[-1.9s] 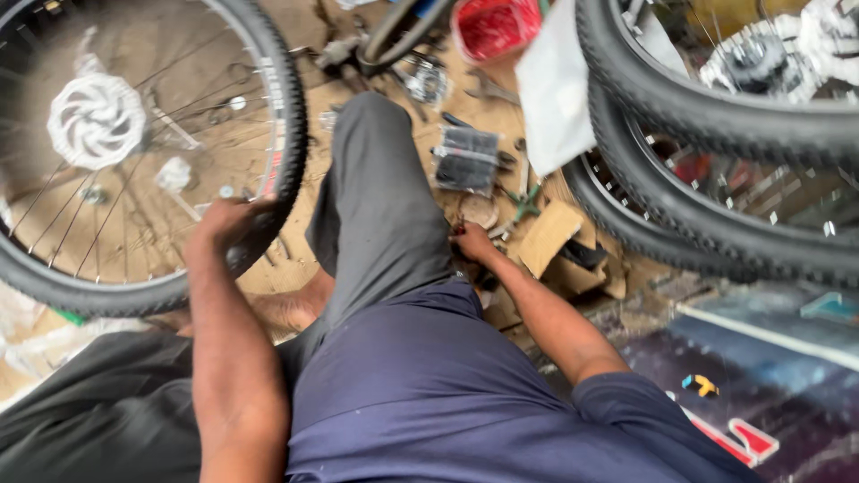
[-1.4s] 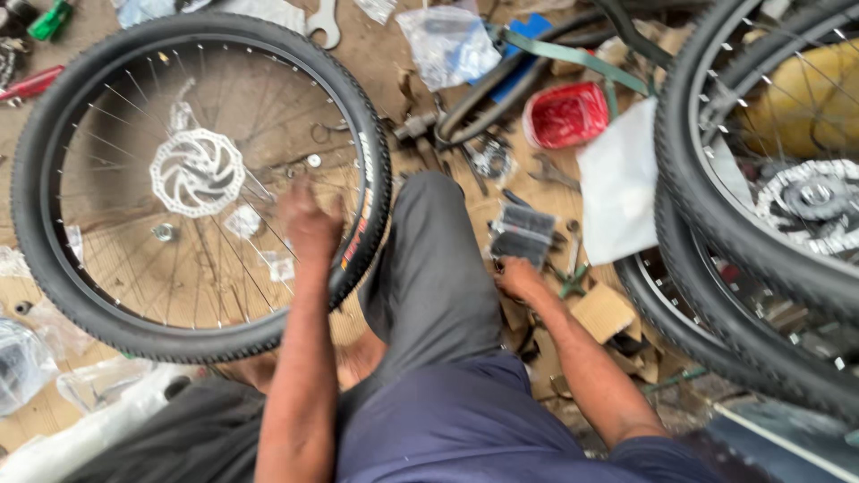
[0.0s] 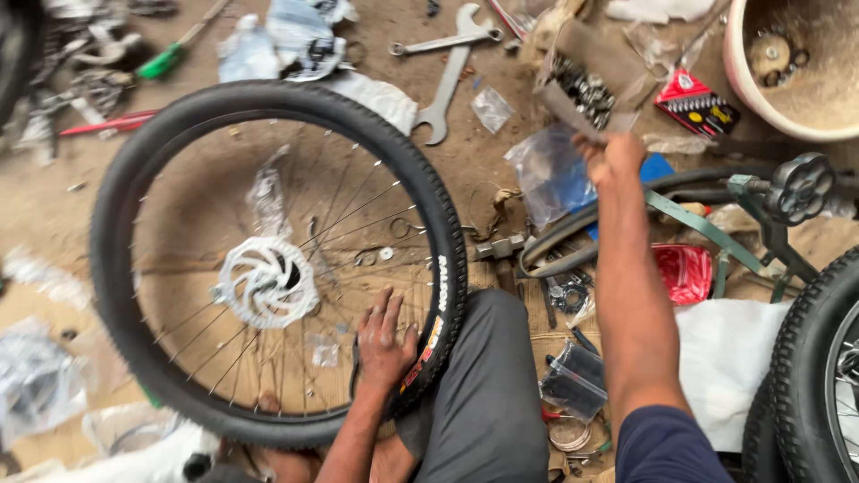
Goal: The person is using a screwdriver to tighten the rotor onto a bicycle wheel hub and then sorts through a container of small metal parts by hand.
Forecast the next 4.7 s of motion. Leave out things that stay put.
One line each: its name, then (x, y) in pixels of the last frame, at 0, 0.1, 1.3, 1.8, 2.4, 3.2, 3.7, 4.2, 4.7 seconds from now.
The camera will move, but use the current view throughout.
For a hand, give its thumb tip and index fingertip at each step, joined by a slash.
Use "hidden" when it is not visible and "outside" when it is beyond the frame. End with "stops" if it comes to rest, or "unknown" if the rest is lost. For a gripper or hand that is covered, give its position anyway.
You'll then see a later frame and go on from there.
plastic container of nuts and bolts: (585, 89) (567, 97) (438, 387) stops
left hand: (412, 326)/(398, 297) (407, 328)/(392, 299) (370, 336)/(428, 350) (364, 339)/(429, 347) (371, 336)/(435, 345) (380, 335)/(436, 347) (372, 333)/(432, 339) (367, 336)/(430, 344) (366, 339)/(430, 347)
right hand: (605, 127)/(593, 125) (584, 151)/(573, 147) (423, 436)/(411, 424) (428, 411)/(419, 404) (454, 428)/(446, 425) (446, 424)/(433, 419) (477, 439)/(456, 423) (467, 437)/(450, 425) (443, 415)/(415, 403)

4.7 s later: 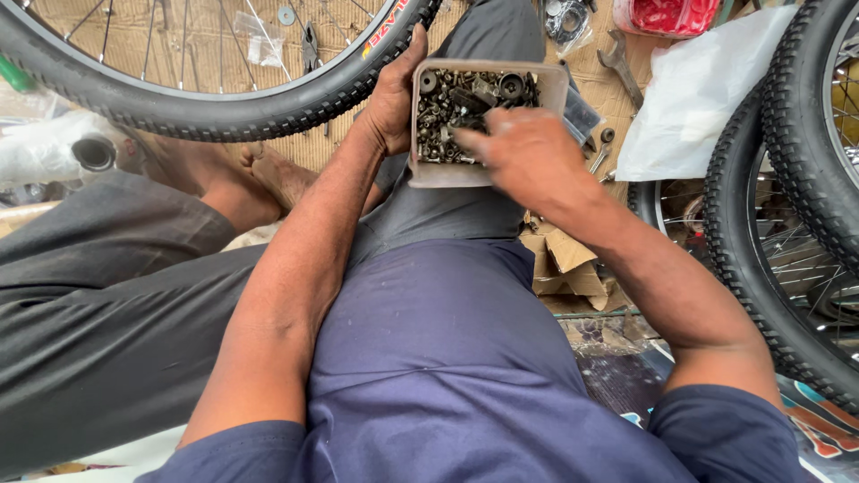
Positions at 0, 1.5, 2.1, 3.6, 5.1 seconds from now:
right hand: (492, 148)/(457, 133) (473, 154)/(444, 134) (511, 142)/(501, 132) (476, 140)/(468, 123) (448, 199)/(442, 181)

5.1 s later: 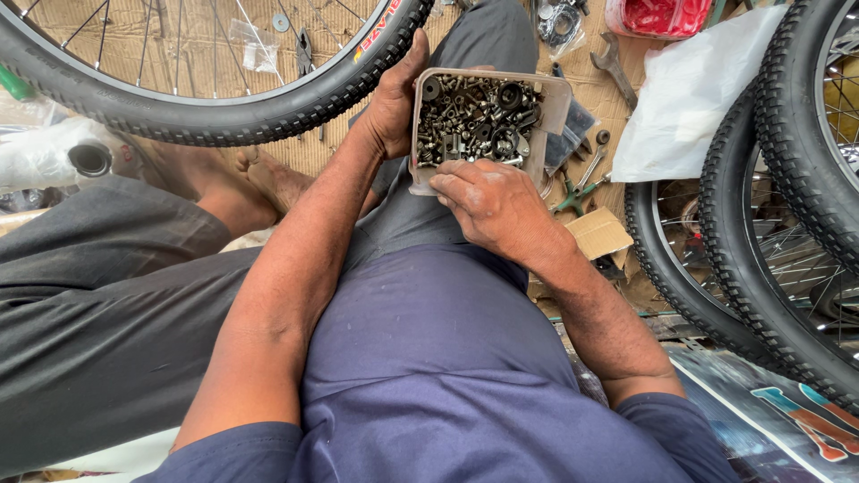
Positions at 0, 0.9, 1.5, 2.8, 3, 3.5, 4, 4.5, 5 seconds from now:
small metal bolt: hidden hidden hidden hidden hidden (479, 132) (496, 131) (515, 121) hidden
left hand: (411, 34)/(487, 77) (415, 37)/(489, 78) (409, 34)/(488, 74) (421, 41)/(464, 83) (423, 43)/(465, 89) (420, 44)/(476, 84) (417, 46)/(472, 81) (419, 45)/(473, 80) (408, 44)/(486, 80)
right hand: (442, 201)/(436, 182) (443, 161)/(429, 115) (468, 186)/(445, 165) (444, 105)/(440, 90) (444, 110)/(443, 88) (478, 145)/(484, 124) (495, 140)/(499, 113) (513, 130)/(518, 114) (512, 142)/(512, 132)

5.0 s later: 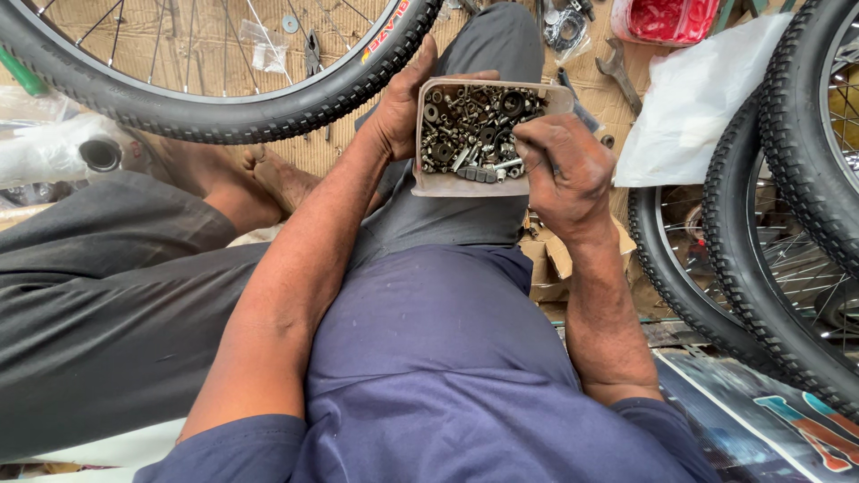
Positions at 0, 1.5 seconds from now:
right hand: (521, 140)/(522, 130) (482, 143)/(447, 119)

